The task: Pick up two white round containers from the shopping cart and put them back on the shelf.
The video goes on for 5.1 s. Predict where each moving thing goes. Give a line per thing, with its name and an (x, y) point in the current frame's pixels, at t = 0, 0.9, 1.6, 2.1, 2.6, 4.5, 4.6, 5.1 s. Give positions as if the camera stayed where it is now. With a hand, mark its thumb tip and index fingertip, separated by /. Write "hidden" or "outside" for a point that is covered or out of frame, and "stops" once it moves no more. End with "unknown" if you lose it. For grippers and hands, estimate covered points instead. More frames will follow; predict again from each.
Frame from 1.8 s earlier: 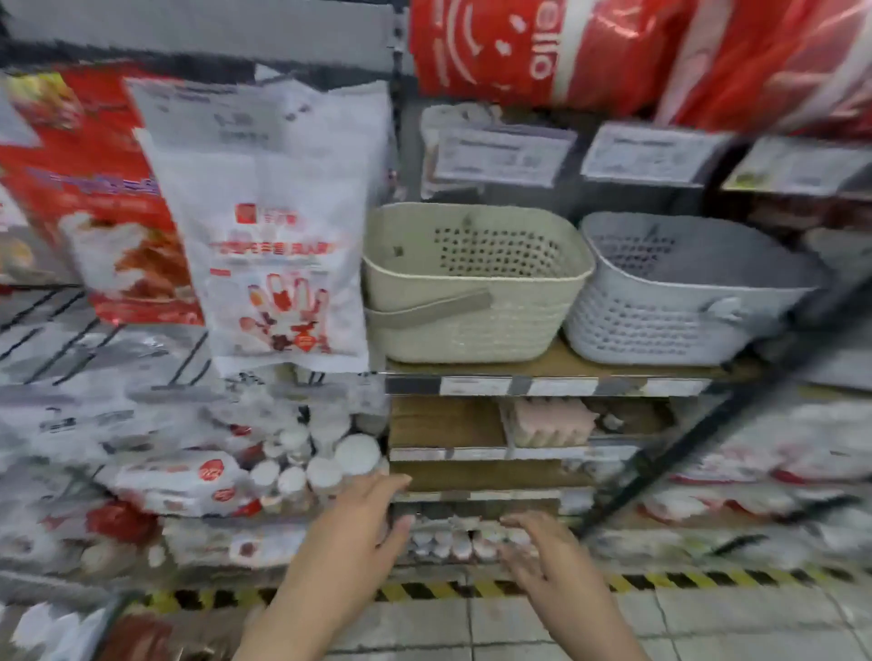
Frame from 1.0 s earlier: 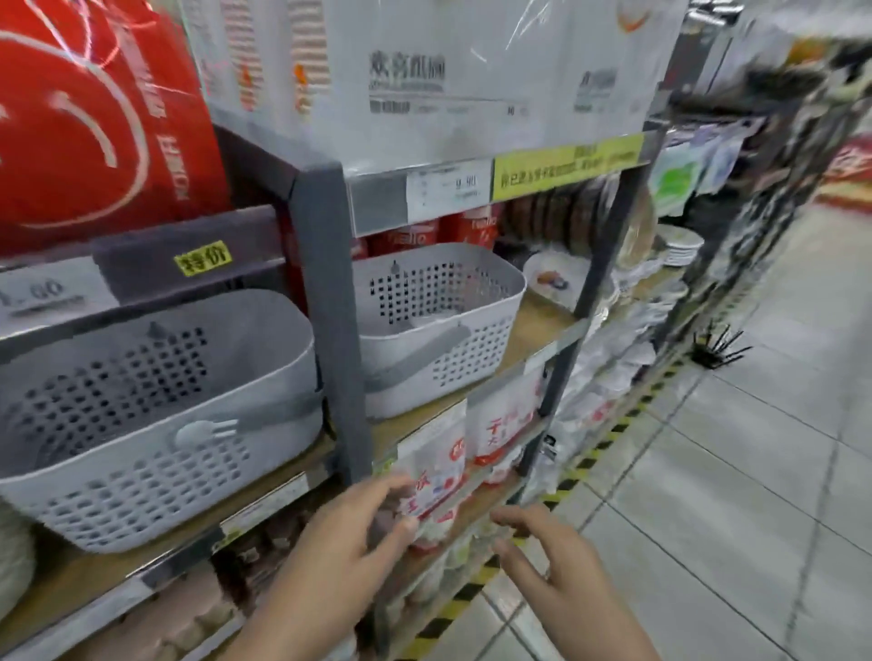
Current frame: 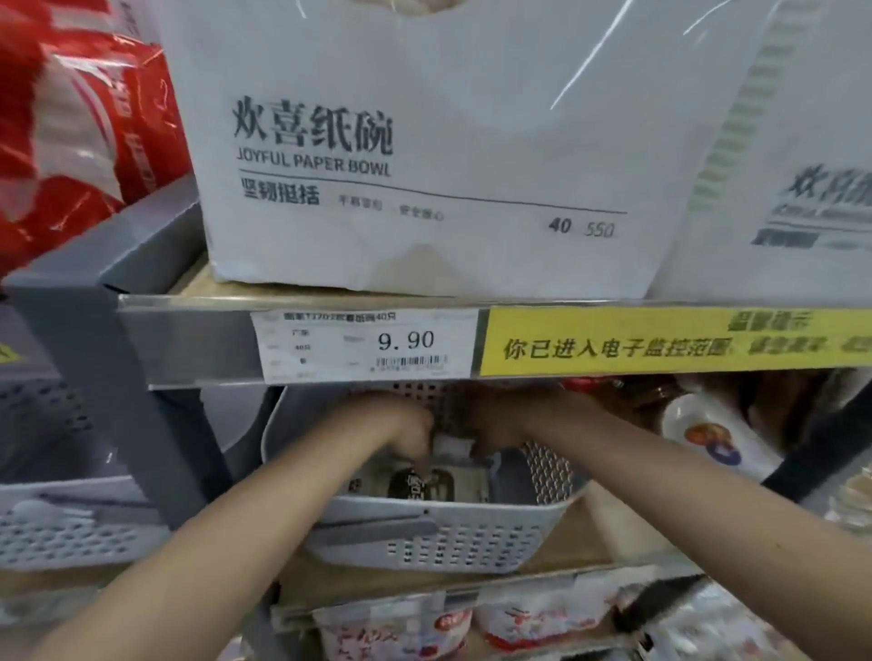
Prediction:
pale green wrapped rectangular pack: (420, 484) (416, 489) (497, 412) (540, 565) hidden hidden hidden hidden
translucent tub of floss picks: (456, 447) (459, 436) (601, 421) (633, 463) outside outside hidden outside
left hand: (427, 468)/(423, 452) (394, 501)/(375, 469) (426, 445)/(413, 354) (413, 572)/(327, 457) unknown
right hand: (475, 450)/(462, 425) (467, 434)/(487, 424) (606, 472)/(613, 394) (601, 529)/(638, 440) outside unknown

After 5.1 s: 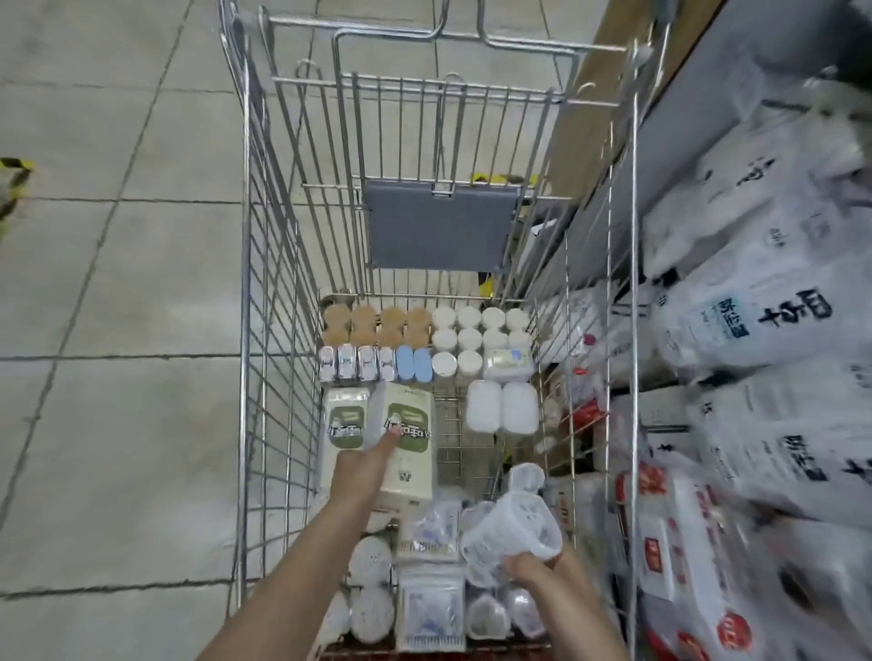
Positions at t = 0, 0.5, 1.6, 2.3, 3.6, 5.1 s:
translucent tub of floss picks: (512, 536) (511, 470) (484, 488) (484, 486) (484, 486) hidden
white-lidded rectangular swab box: (484, 408) (484, 408) (484, 408) (484, 408) (478, 402) (378, 463)
white-lidded rectangular swab box: (519, 409) (519, 409) (519, 409) (519, 409) (511, 411) (556, 477)
left hand: (400, 430)/(393, 451) (405, 416)/(386, 448) (423, 435)/(402, 409) (431, 449)/(392, 405) (474, 413)/(468, 390) (381, 521)/(331, 439)
right hand: (498, 588)/(493, 520) (493, 487)/(510, 456) (459, 491)/(472, 457) (469, 482)/(482, 449) (507, 426)/(534, 397) (560, 583)/(593, 426)

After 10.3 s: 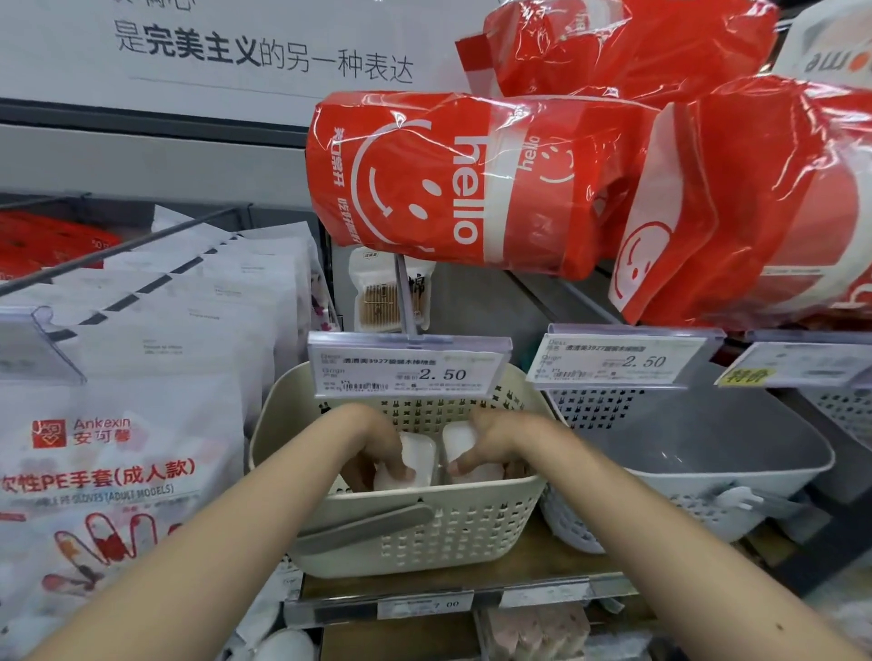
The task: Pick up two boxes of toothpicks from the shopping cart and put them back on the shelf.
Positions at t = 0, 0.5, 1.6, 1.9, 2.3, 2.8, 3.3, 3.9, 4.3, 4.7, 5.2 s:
white-lidded rectangular swab box: (407, 462) (421, 456) stops
left hand: (411, 478)/(387, 466) (412, 462)/(396, 464) (408, 451)/(406, 414) outside/(251, 649) unknown
right hand: (448, 472)/(468, 416) (453, 464)/(468, 423) (434, 431)/(412, 402) (409, 610)/(364, 585) outside unknown

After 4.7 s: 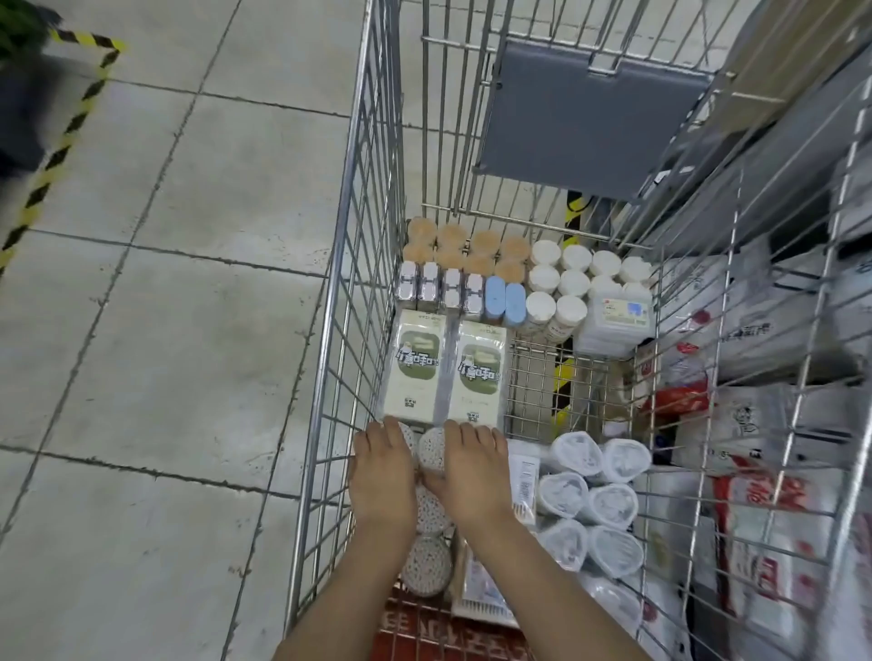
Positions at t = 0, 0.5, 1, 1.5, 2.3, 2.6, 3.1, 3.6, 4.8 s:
round clear jar of wooden swabs: (392, 442) (412, 443) (387, 619) hidden hidden hidden hidden hidden hidden
round clear jar of wooden swabs: (437, 448) (466, 461) outside hidden hidden hidden hidden hidden hidden
left hand: (397, 452)/(384, 410) (421, 459)/(402, 395) outside/(343, 520) unknown
right hand: (417, 460)/(445, 423) (450, 483)/(466, 409) outside/(783, 648) unknown

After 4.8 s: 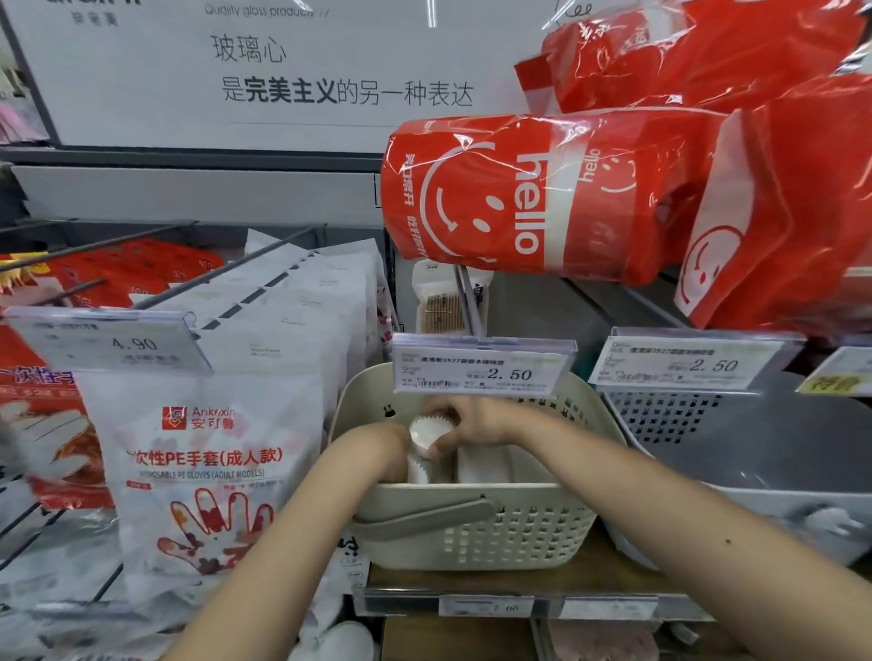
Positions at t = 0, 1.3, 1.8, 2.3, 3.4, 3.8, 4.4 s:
round clear jar of wooden swabs: (414, 472) (439, 484) (439, 477) (432, 476) hidden hidden hidden
left hand: (409, 474)/(410, 454) (421, 488)/(412, 448) (422, 481)/(411, 443) (401, 435)/(405, 441) outside unknown
right hand: (427, 453)/(420, 412) (440, 457)/(440, 437) (440, 451)/(441, 435) (454, 428)/(450, 414) outside outside outside

